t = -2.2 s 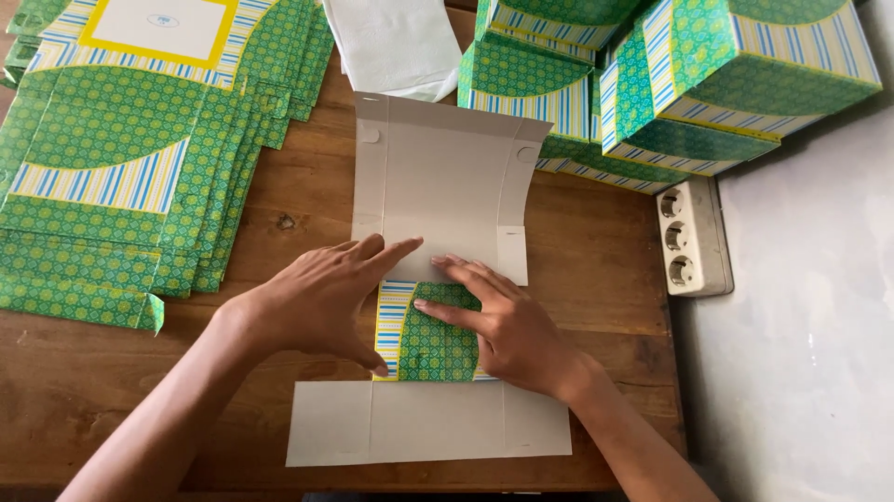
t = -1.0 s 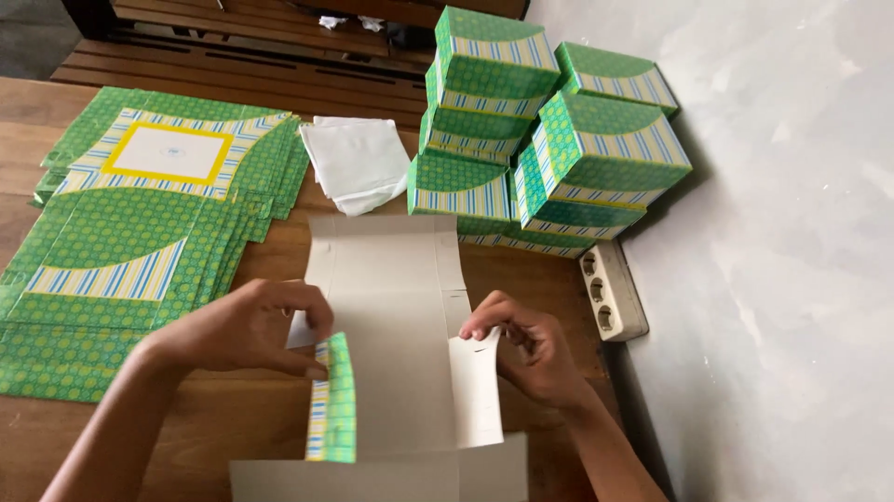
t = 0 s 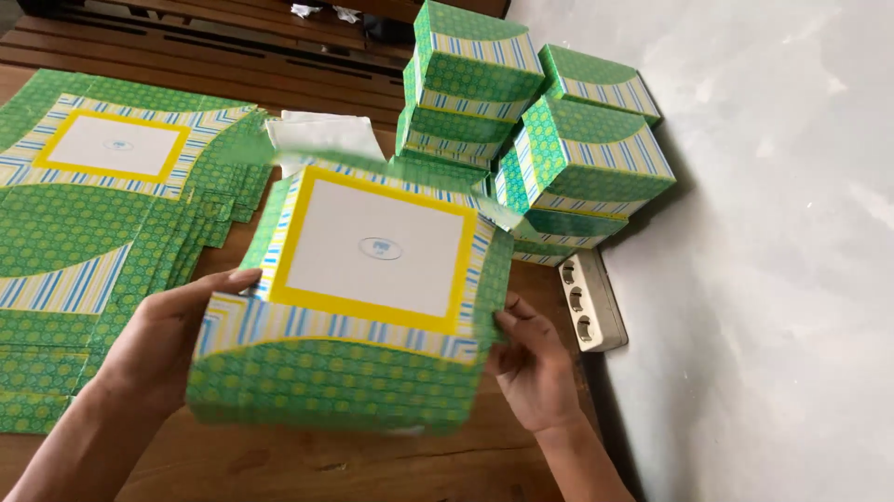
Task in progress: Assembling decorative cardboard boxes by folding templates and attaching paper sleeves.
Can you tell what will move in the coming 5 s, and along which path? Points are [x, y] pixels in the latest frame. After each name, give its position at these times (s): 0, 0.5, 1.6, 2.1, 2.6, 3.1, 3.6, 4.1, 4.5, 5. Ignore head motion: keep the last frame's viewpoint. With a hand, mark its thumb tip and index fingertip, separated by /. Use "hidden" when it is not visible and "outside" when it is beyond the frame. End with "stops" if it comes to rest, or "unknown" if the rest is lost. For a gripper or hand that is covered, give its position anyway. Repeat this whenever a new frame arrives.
green patterned cardboard box template: [356, 300] [347, 365] [350, 405] [351, 407] [350, 407] [349, 406] [350, 406] [349, 407] [351, 406] [352, 415]
left hand: [248, 274]/[287, 282] [228, 249]/[173, 302] [383, 452]/[401, 335] [388, 456]/[390, 359] [385, 404]/[386, 364] [385, 407]/[383, 363] [385, 402]/[386, 356] [384, 403]/[387, 356] [385, 404]/[388, 357] [341, 355]/[343, 321]
right hand: [502, 317]/[486, 307] [487, 331]/[475, 301] [424, 358]/[408, 339] [418, 333]/[405, 315] [413, 337]/[405, 295] [409, 415]/[402, 296] [414, 329]/[404, 299] [413, 338]/[405, 298] [412, 408]/[404, 297] [416, 333]/[406, 303]

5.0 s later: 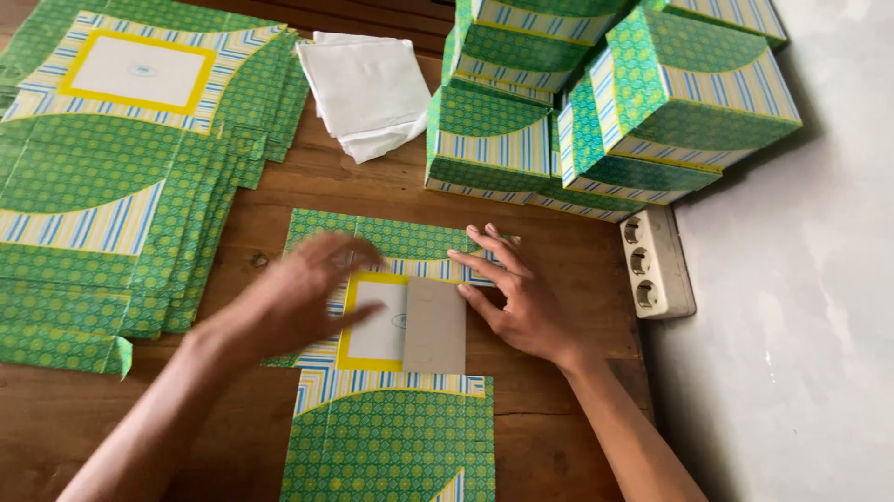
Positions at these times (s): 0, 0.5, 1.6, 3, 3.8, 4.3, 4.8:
green patterned cardboard box template: [391, 370] [394, 374] [400, 378] [416, 364] [416, 368] stops
left hand: [380, 308]/[382, 273] [335, 319]/[308, 215] [339, 270]/[322, 236] [314, 378]/[317, 271] [383, 337]/[404, 284] [367, 303]/[383, 273] [365, 338]/[343, 297]
right hand: [460, 290]/[450, 256] [445, 367]/[442, 258] [444, 355]/[385, 320] [445, 339]/[401, 310] [442, 331]/[420, 275] [407, 357]/[410, 284] [407, 358]/[410, 284]

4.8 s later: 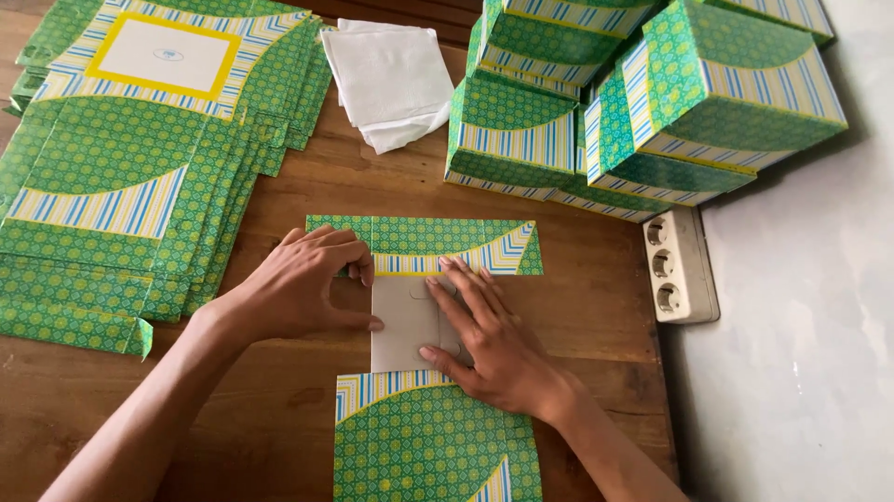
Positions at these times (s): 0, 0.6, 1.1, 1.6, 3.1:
left hand: [379, 331]/[359, 289] [377, 368]/[363, 292] [375, 286]/[360, 272] [374, 325]/[367, 277] [370, 291]/[369, 257]

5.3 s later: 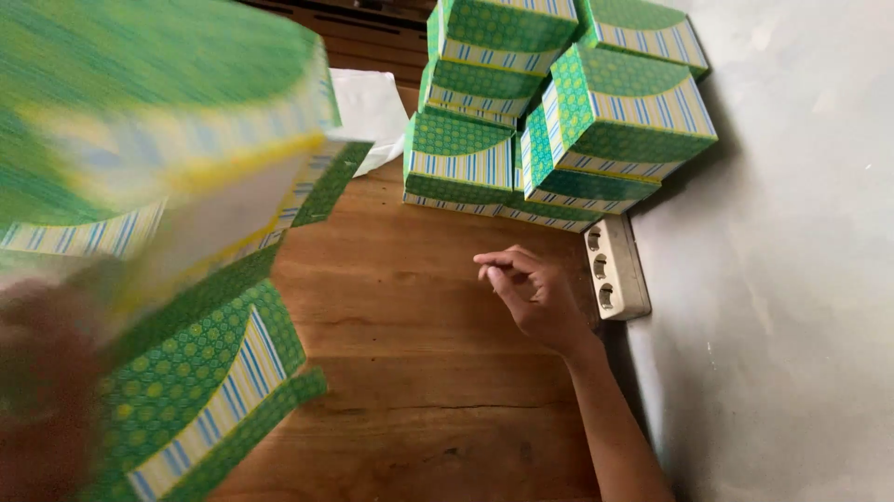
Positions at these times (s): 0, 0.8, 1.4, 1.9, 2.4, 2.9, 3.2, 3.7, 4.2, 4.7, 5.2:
green patterned cardboard box template: hidden [393, 330] [391, 375] [389, 363] [391, 367] [391, 354] [379, 360] [377, 368] [364, 376] stops
right hand: [491, 273]/[474, 265] [534, 265]/[518, 265] [496, 278]/[519, 297] [496, 270]/[504, 290] [503, 272]/[506, 277] [503, 274]/[511, 291] [507, 288]/[547, 299] [547, 395]/[541, 398] [558, 431]/[533, 407] [497, 431]/[486, 409] [492, 424]/[519, 365]

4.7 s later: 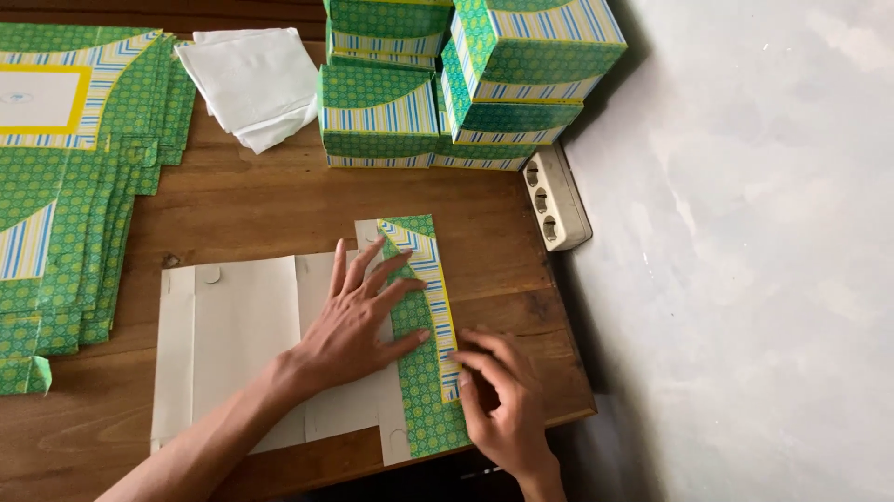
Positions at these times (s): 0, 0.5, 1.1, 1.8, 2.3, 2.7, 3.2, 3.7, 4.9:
left hand: [431, 334]/[427, 288] [435, 384]/[427, 286] [434, 387]/[425, 287] [436, 379]/[428, 287] [436, 379]/[428, 287] [437, 380]/[429, 287] [436, 382]/[427, 287] [437, 386]/[430, 291] [417, 331]/[403, 243]
right hand: [460, 374]/[447, 355] [456, 368]/[475, 308] [440, 273]/[470, 222] [456, 359]/[485, 297] [463, 365]/[479, 305] [446, 313]/[467, 254] [439, 278]/[465, 224] [458, 375]/[485, 309] [446, 363]/[468, 295]

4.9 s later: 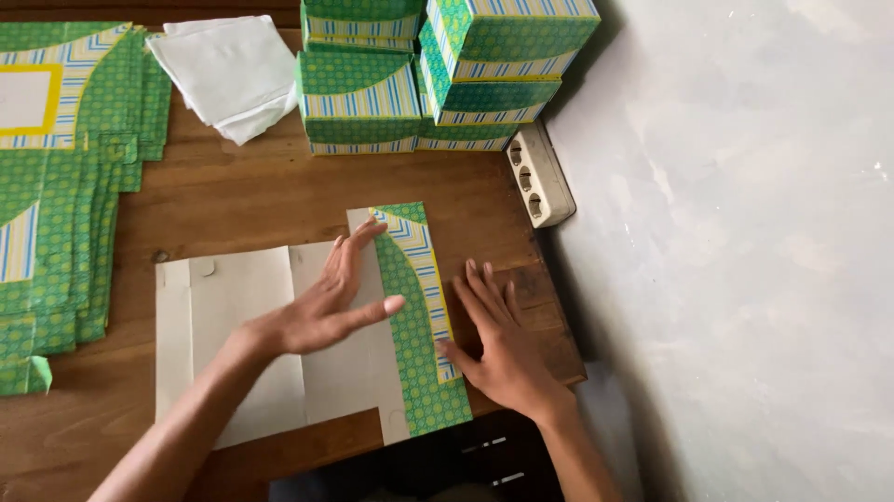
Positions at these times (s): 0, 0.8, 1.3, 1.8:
green patterned cardboard box template: [314, 336] [323, 341] [326, 380] [267, 335]
left hand: [403, 311]/[385, 227] [200, 498]/[193, 422] unknown
right hand: [434, 342]/[451, 276] [489, 320]/[462, 312] [528, 340]/[514, 319] [490, 267]/[482, 263]

